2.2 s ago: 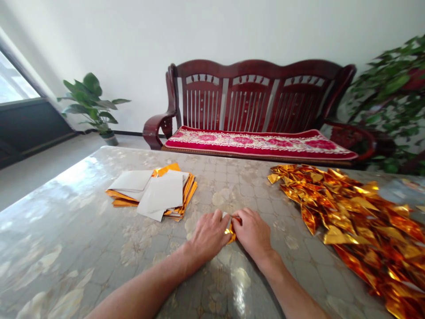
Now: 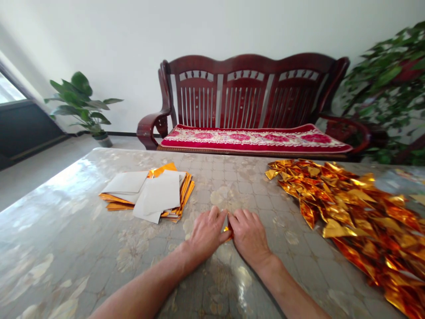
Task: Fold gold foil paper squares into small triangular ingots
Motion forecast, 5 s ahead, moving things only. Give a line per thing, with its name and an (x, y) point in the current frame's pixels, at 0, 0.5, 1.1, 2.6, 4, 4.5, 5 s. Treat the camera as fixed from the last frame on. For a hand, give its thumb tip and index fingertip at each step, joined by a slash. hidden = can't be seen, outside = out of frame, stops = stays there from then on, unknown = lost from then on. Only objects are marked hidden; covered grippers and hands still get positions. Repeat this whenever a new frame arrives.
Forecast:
left hand: (229, 230)/(226, 217) (230, 230)/(229, 215) (229, 231)/(228, 216) (229, 231)/(228, 215) (231, 232)/(232, 219) (227, 239)/(227, 236) (221, 244)/(229, 239)
right hand: (232, 220)/(230, 221) (233, 220)/(231, 221) (238, 221)/(233, 221) (237, 225)/(232, 230) (247, 224)/(233, 226) (245, 231)/(237, 239) (240, 225)/(231, 229)

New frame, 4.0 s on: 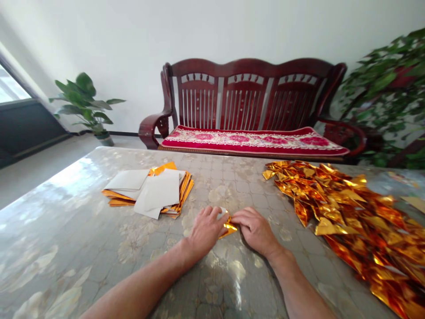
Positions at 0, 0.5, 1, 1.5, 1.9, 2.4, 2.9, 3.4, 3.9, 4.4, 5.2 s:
folded gold foil paper ingot: (228, 224) (228, 225) (226, 227) (227, 226) (226, 227) (223, 226) (223, 221) (221, 220) (218, 221) (221, 226) (224, 230)
left hand: (228, 228)/(229, 216) (223, 235)/(224, 233) (217, 240)/(225, 236) (221, 235)/(228, 233) (222, 228)/(222, 225) (217, 223)/(212, 220) (223, 221)/(214, 215) (225, 218)/(224, 221) (221, 217)/(219, 217) (222, 225)/(216, 223) (219, 235)/(224, 230)
right hand: (243, 221)/(230, 223) (241, 228)/(233, 235) (236, 222)/(228, 225) (241, 216)/(236, 211) (234, 220)/(235, 217) (233, 219)/(234, 219) (231, 213)/(232, 218) (229, 216)/(227, 214) (230, 217)/(228, 215) (234, 219)/(230, 220) (232, 221)/(232, 227)

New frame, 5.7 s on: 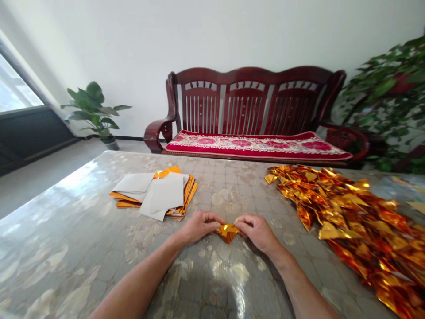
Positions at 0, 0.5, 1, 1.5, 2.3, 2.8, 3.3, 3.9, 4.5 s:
left hand: (223, 226)/(227, 226) (224, 219)/(224, 221) (228, 225)/(229, 220) (231, 220)/(231, 217) (227, 224)/(222, 214) (225, 224)/(222, 224) (215, 228)/(224, 231) (220, 225)/(213, 230) (225, 227)/(223, 233)
right hand: (236, 223)/(235, 230) (237, 219)/(236, 225) (235, 221)/(237, 230) (234, 224)/(235, 233) (232, 219)/(234, 228) (232, 220)/(234, 228) (232, 221)/(233, 226) (238, 222)/(229, 208) (239, 226)/(230, 211)

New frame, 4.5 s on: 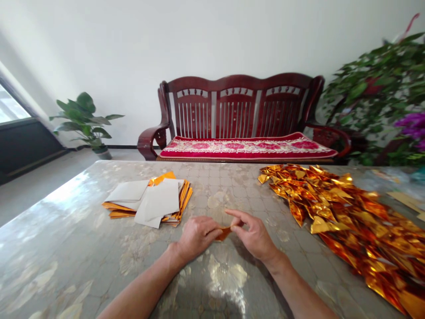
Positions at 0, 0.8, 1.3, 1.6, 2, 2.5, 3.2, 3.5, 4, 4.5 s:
folded gold foil paper ingot: (223, 233) (215, 226) (225, 217) (221, 216) (221, 218) (216, 220) (217, 222) (217, 221) (216, 218) (216, 224)
left hand: (221, 229)/(220, 235) (215, 219)/(213, 228) (221, 222)/(221, 219) (215, 217)/(216, 221) (217, 218)/(218, 213) (212, 213)/(216, 211) (212, 215)/(216, 216) (212, 214)/(216, 211) (211, 215)/(215, 215) (209, 214)/(210, 218)
right hand: (234, 227)/(225, 212) (218, 228)/(212, 220) (222, 218)/(221, 216) (225, 215)/(227, 213) (223, 217)/(229, 214) (222, 221)/(217, 214) (223, 222)/(216, 217) (223, 221)/(217, 216) (224, 222)/(216, 216) (221, 222)/(218, 216)

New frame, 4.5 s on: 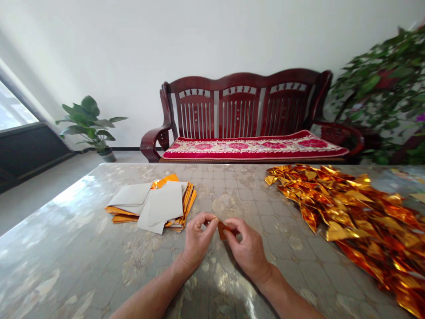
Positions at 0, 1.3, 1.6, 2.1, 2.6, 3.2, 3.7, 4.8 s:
folded gold foil paper ingot: (222, 230) (234, 226) (233, 226) (231, 231) (230, 232) (225, 237) (225, 238) (229, 225)
left hand: (215, 220)/(216, 224) (220, 227)/(220, 237) (227, 227)/(229, 224) (226, 228)/(229, 231) (223, 229)/(226, 231) (231, 226)/(228, 232) (231, 227)/(229, 233) (219, 221)/(220, 223)
right hand: (227, 229)/(224, 222) (239, 215)/(241, 220) (238, 216)/(239, 222) (237, 216)/(236, 220) (236, 218)/(236, 214) (233, 217)/(229, 218) (229, 223)/(225, 223) (240, 214)/(241, 215)

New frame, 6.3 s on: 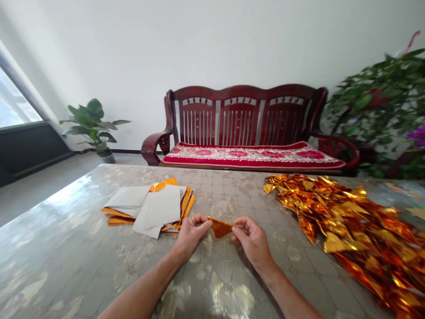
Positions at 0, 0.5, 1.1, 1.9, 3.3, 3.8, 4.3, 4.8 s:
left hand: (215, 221)/(209, 228) (212, 220)/(207, 217) (210, 228)/(215, 232) (214, 230)/(216, 234) (221, 235)/(224, 236) (221, 237)/(223, 240) (218, 231)/(220, 228) (214, 229)/(213, 234)
right hand: (232, 227)/(234, 226) (230, 228)/(226, 227) (231, 232)/(223, 232) (230, 237)/(224, 238) (232, 234)/(223, 236) (231, 235)/(224, 238) (234, 229)/(228, 218) (229, 232)/(224, 230)

